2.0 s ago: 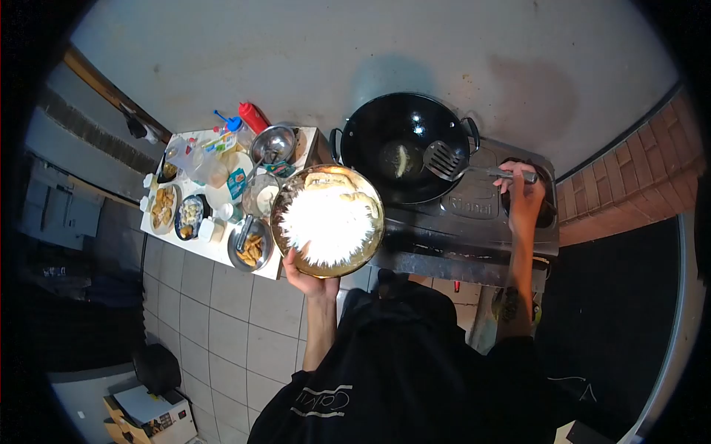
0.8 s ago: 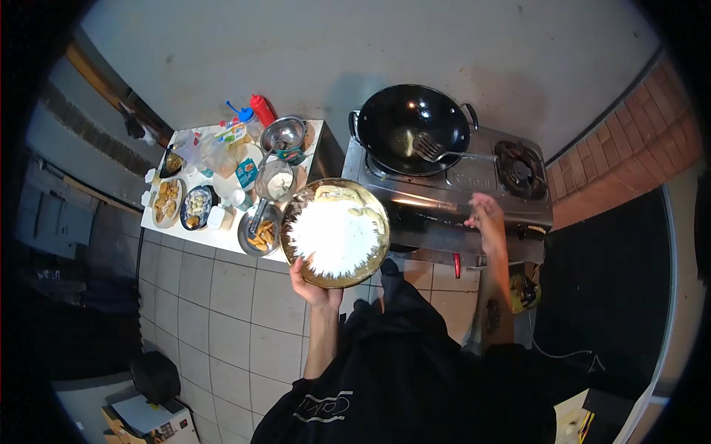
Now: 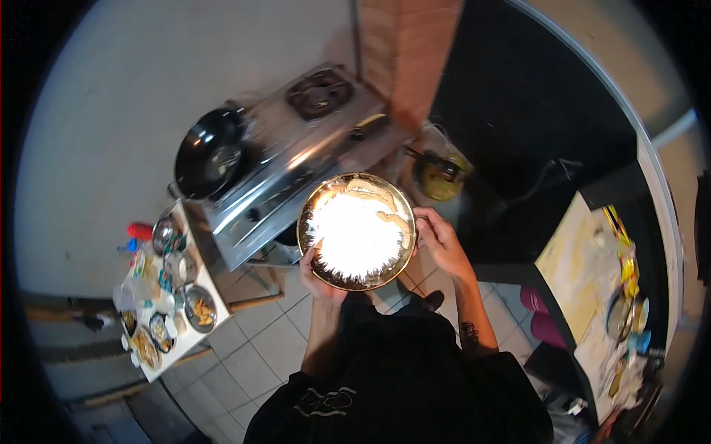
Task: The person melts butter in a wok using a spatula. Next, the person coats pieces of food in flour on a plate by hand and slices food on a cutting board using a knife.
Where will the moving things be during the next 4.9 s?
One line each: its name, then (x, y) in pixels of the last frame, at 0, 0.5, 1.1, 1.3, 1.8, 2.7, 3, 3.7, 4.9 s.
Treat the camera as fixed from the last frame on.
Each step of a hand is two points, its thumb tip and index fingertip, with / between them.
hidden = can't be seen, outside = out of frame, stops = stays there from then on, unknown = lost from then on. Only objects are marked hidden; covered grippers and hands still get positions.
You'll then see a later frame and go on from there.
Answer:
round metal plate of flour: (357, 232) (537, 261) (565, 264) (569, 263) (579, 267) stops
long flour-coated food piece: (394, 223) (563, 269) (577, 280) (581, 277) (590, 277) (592, 278) (594, 278) (598, 274) (588, 269)
left hand: (307, 250)/(328, 230) (518, 244)/(523, 240) (565, 242)/(552, 246) (571, 242)/(558, 243) (579, 253)/(567, 254) (596, 278)/(599, 273) (597, 278)/(597, 274) (602, 263)/(603, 263) (592, 269)/(594, 266)
right hand: (418, 224)/(409, 216) (562, 277)/(572, 268) (575, 288)/(580, 288) (580, 283)/(585, 285) (591, 286)/(595, 284) (587, 294)/(595, 289) (595, 292)/(600, 288) (602, 286)/(604, 282) (596, 277)/(597, 276)

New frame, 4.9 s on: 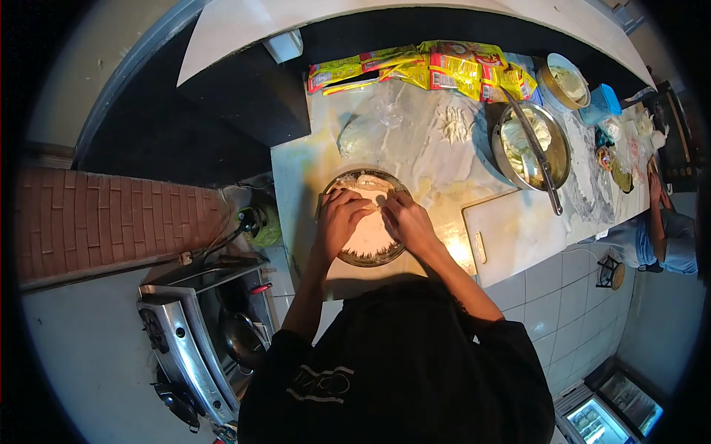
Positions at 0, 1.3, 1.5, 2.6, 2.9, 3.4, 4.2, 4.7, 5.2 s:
white cutting board: (513, 235) (513, 235) (513, 235) (513, 235) (509, 233) (496, 217) (484, 208) (477, 202) (477, 202)
long steel knife: (535, 150) (535, 150) (535, 150) (535, 150) (535, 150) (527, 138) (558, 126) (571, 146) (543, 151)
large steel bowl of cabbage: (531, 147) (531, 147) (531, 147) (531, 147) (531, 147) (528, 139) (559, 131) stops
left hand: (368, 211)/(368, 203) (383, 219)/(382, 210) (384, 225)/(384, 211) (494, 296)/(505, 272) (516, 269)/(525, 233) (520, 233)/(507, 182) unknown
right hand: (386, 212)/(388, 204) (445, 213)/(444, 208) (453, 220)/(452, 215) (528, 279)/(535, 270) (568, 225)/(579, 214) (536, 184)/(549, 181) (571, 173)/(576, 167) (551, 193)/(551, 193) (518, 207)/(516, 206)

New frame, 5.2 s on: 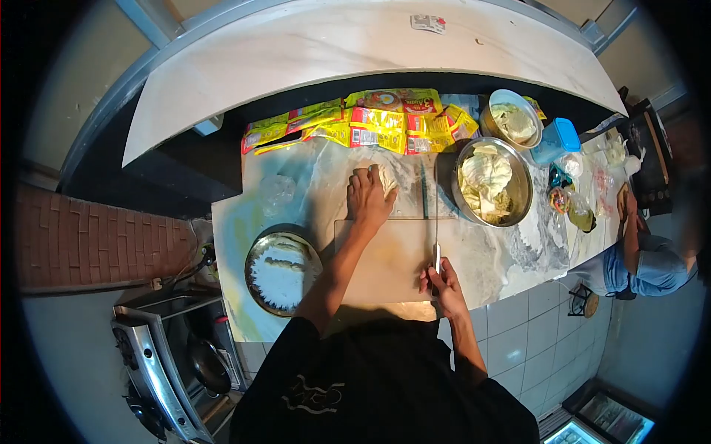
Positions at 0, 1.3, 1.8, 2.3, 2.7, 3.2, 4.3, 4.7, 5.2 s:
long steel knife: (437, 222) (432, 237) (418, 245) (409, 237) (388, 235) stops
bunch of pale food strips: (382, 182) (398, 253) stops
clear plastic sheet: (371, 191) (371, 191) (371, 191) (371, 191) (371, 191) (371, 191) (352, 180) (319, 179) (319, 179)
left hand: (394, 189)/(375, 167) (395, 268)/(399, 241) (360, 202)/(362, 197) (378, 264)/(379, 260) (361, 183)/(361, 174) (358, 191)/(361, 188) (345, 204)/(347, 201) (370, 264)/(373, 256) (328, 207)/(328, 196)
right hand: (429, 269)/(429, 268) (436, 272)/(441, 266) (438, 289)/(442, 272) (424, 245)/(425, 231) (403, 210)/(402, 207) (431, 249)/(429, 246) (399, 226)/(399, 224) (360, 166)/(359, 157) (411, 214)/(412, 211)

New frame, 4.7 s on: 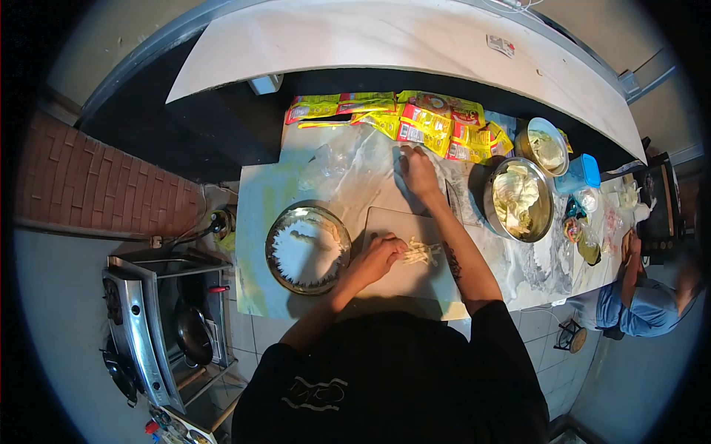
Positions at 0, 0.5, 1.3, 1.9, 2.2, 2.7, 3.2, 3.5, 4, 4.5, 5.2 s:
long steel knife: (469, 215) (469, 215) (499, 262) (484, 251) (543, 239) (540, 191) (541, 201) stops
left hand: (400, 254)/(403, 247) (369, 191)/(372, 180) (406, 243)/(412, 239) (425, 277)/(421, 242) (440, 273)/(433, 237) (445, 272)/(437, 237) (442, 271)/(434, 237) (449, 269)/(442, 238) (377, 294)/(363, 283) (310, 291)/(302, 284) (219, 391)/(213, 387)
right hand: (404, 160)/(405, 151) (448, 213)/(450, 210) (466, 286)/(470, 283) (468, 281)/(476, 279) (524, 277)/(532, 276) (546, 228)/(553, 218) (570, 227)/(577, 225) (530, 251)/(531, 247) (481, 257)/(482, 249) (510, 238)/(516, 230) (207, 327)/(206, 325)

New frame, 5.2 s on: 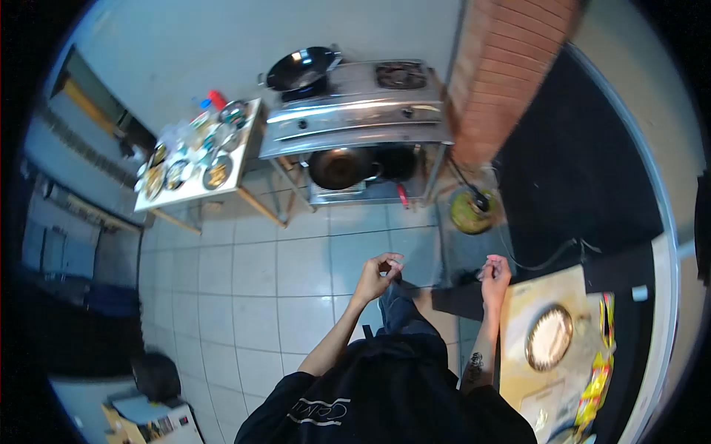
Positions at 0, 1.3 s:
left hand: (400, 268)/(401, 258) (480, 279)/(479, 284)
right hand: (488, 261)/(489, 258) (538, 358)/(534, 361)

